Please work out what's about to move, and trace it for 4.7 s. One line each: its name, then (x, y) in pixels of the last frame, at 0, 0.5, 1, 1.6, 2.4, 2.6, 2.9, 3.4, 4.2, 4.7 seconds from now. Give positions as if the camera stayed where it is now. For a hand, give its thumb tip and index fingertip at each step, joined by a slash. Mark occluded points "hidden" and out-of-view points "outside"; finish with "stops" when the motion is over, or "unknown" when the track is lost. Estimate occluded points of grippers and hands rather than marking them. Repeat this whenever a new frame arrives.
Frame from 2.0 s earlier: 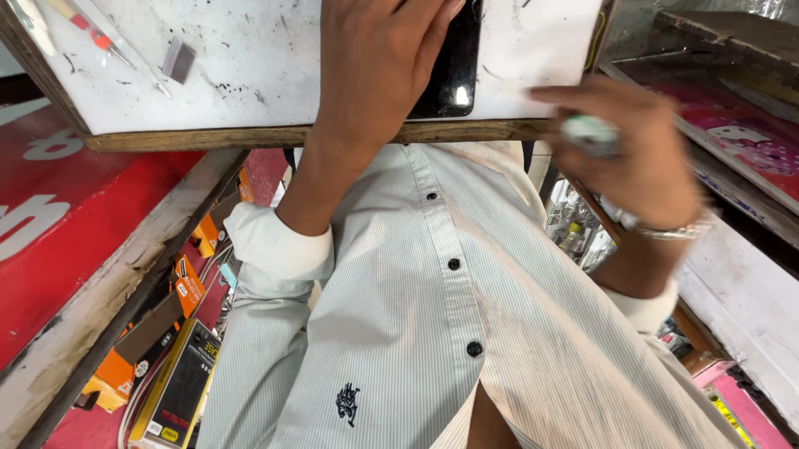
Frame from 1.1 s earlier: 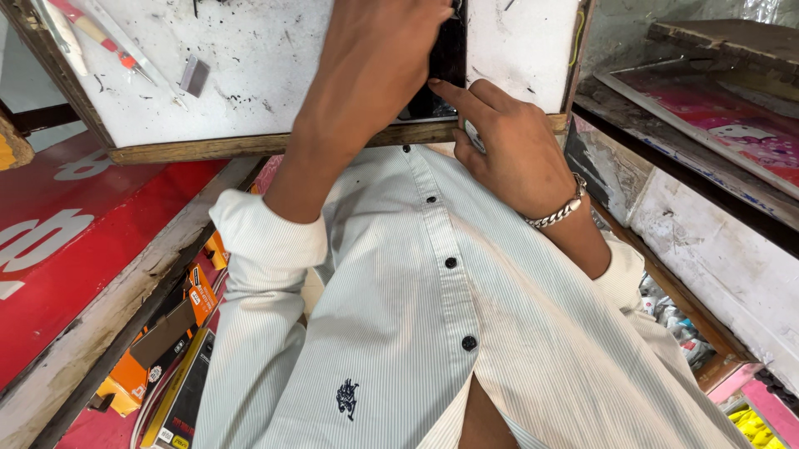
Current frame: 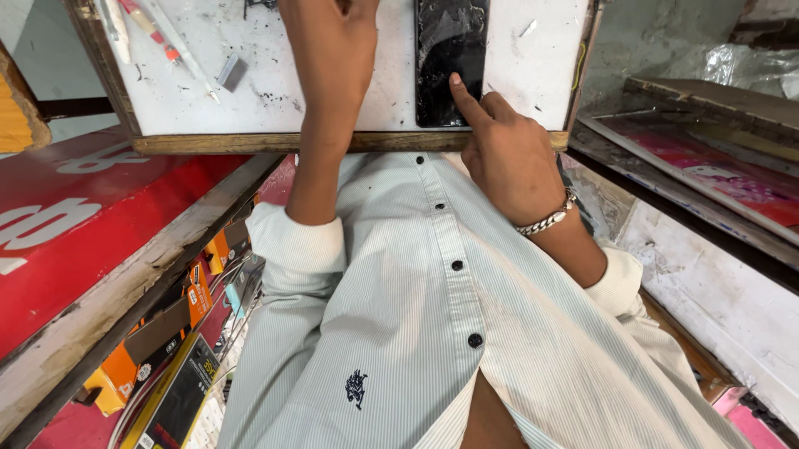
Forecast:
black smartphone with cracked screen: (451, 52) (451, 52) (454, 49) (454, 43) (440, 15) (470, 24) (507, 18) outside outside outside
small green and white wire spool: (504, 126) (527, 109) (510, 107) (547, 98) (588, 64) (500, 89) (540, 73) (549, 61) (617, 22) (609, 34)
green plastic pry card: hidden (367, 42) (366, 11) stops
left hand: outside/(354, 9) (388, 79)/(357, 10) (435, 67)/(401, 6) (435, 68)/(404, 3) (418, 42)/outside (430, 48)/outside (291, 73)/(308, 80) (309, 202)/(280, 179) outside outside
right hand: (476, 146)/(457, 75) (505, 110)/(502, 55) (486, 108)/(487, 49) (521, 91)/(516, 52) (575, 29)/(579, 8) (480, 60)/(470, 36) (504, 54)/(501, 27) (511, 52)/(512, 22) (575, 7)/outside (578, 14)/outside

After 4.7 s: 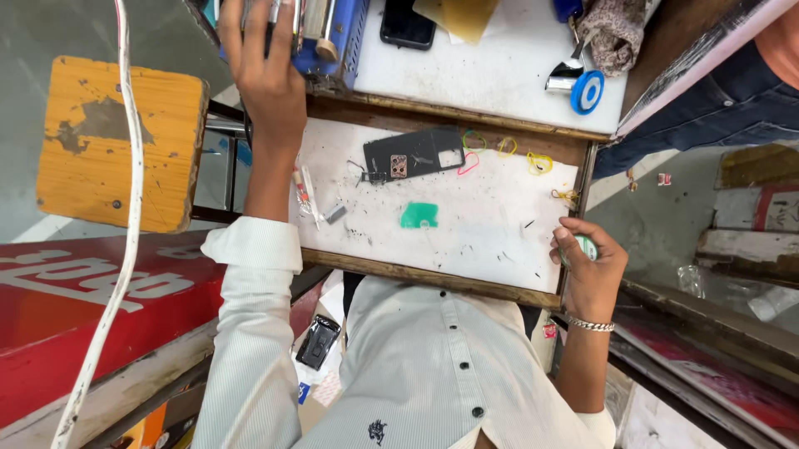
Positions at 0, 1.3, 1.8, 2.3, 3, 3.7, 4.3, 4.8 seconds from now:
small green and white wire spool: (581, 248) (537, 235) (541, 233) (554, 239) (532, 239) (532, 241) (507, 257) (520, 229)
right hand: (558, 233)/(560, 224) (521, 217)/(513, 213) (523, 215)/(517, 209) (534, 221)/(532, 216) (525, 216)/(521, 211) (550, 210)/(522, 215) (482, 253)/(474, 243) (498, 216)/(492, 218)

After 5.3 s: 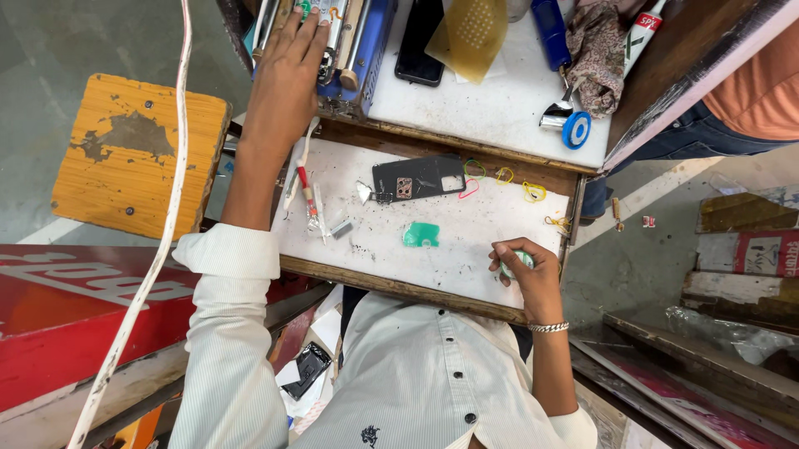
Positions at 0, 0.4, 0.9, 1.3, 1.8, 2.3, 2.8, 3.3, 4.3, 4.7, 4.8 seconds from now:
small green and white wire spool: (517, 262) (516, 261) (517, 260) (515, 260) (506, 237) (506, 244) stops
left hand: (305, 79)/(326, 21) (303, 81)/(324, 21) (332, 32)/outside (356, 21)/outside (359, 24)/outside (358, 26)/outside (360, 25)/outside (359, 20)/outside (340, 25)/outside (350, 15)/outside (356, 18)/outside
right hand: (499, 247)/(493, 248) (499, 248)/(494, 249) (501, 246)/(495, 248) (498, 245)/(492, 249) (488, 221)/(487, 222) (487, 228)/(486, 227) stops

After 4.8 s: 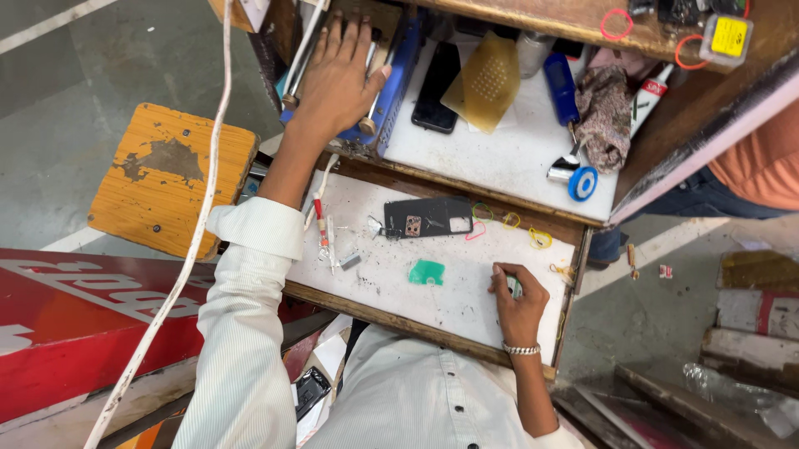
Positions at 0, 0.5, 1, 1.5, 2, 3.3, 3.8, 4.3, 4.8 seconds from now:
left hand: (384, 68)/(363, 25) (386, 65)/(367, 25) (386, 61)/(368, 27) (387, 59)/(370, 24) (377, 49)/(364, 9) (383, 63)/(373, 23) (365, 78)/(358, 37) (335, 125)/(354, 72) (331, 118)/(353, 71)

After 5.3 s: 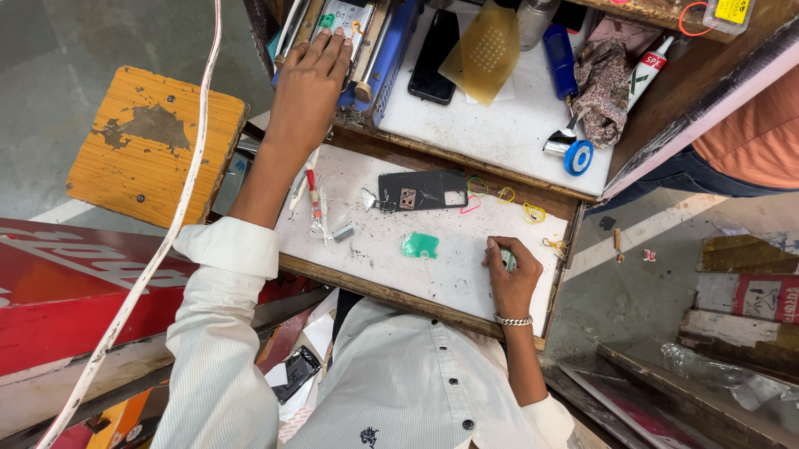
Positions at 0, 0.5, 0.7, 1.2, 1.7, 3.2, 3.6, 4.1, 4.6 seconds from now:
black smartphone with cracked screen: (338, 25) (338, 25) (338, 25) (338, 25) (338, 25) (471, 264) (471, 269) (486, 261) (478, 267)
small green and white wire spool: (507, 258) (508, 259) (509, 258) (508, 259) (507, 258) (542, 292) (559, 304) (547, 313) (540, 314)
left hand: (323, 80)/(346, 39) (326, 93)/(345, 56) (323, 92)/(346, 30) (327, 94)/(348, 32) (327, 95)/(347, 32) (437, 266)/(436, 250) (471, 245)/(471, 226) (505, 329)/(491, 268) (505, 329)/(492, 269)
right hand: (491, 240)/(491, 241) (492, 242)/(491, 243) (492, 241)/(492, 242) (491, 242)/(491, 242) (490, 240)/(490, 240) (534, 267)/(530, 271) (551, 278)/(547, 282) (538, 287)/(534, 290) (527, 289)/(524, 291)

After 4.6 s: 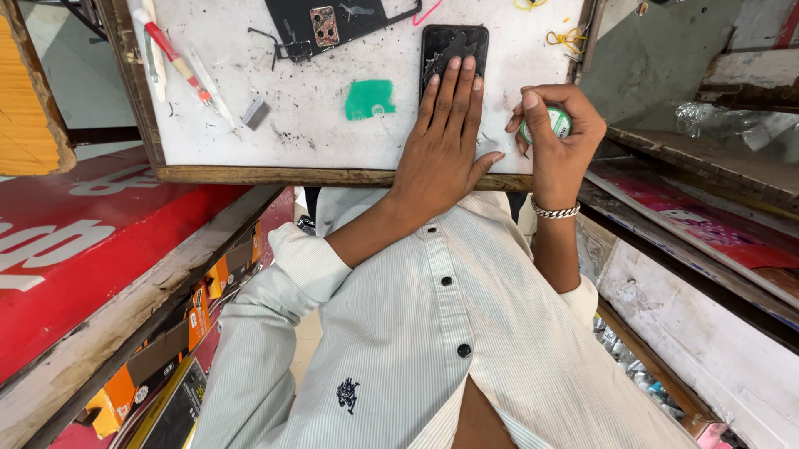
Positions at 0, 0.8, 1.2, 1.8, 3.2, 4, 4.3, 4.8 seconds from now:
small green and white wire spool: (547, 125) (524, 160) (519, 161) (498, 189) (469, 214) (473, 222) (468, 219) (466, 215)
left hand: (502, 154)/(475, 76) (425, 185)/(437, 212) (473, 193)/(475, 158) (402, 157)/(413, 158) (416, 179)/(429, 173) (385, 200)/(405, 211) (371, 190)/(391, 194) (393, 167)/(404, 149)
right hand: (528, 93)/(524, 97) (479, 165)/(478, 154) (476, 161)/(477, 154) (469, 199)/(465, 189) (438, 214)/(468, 199) (451, 244)/(440, 208) (448, 216)/(461, 206) (436, 220)/(428, 204)

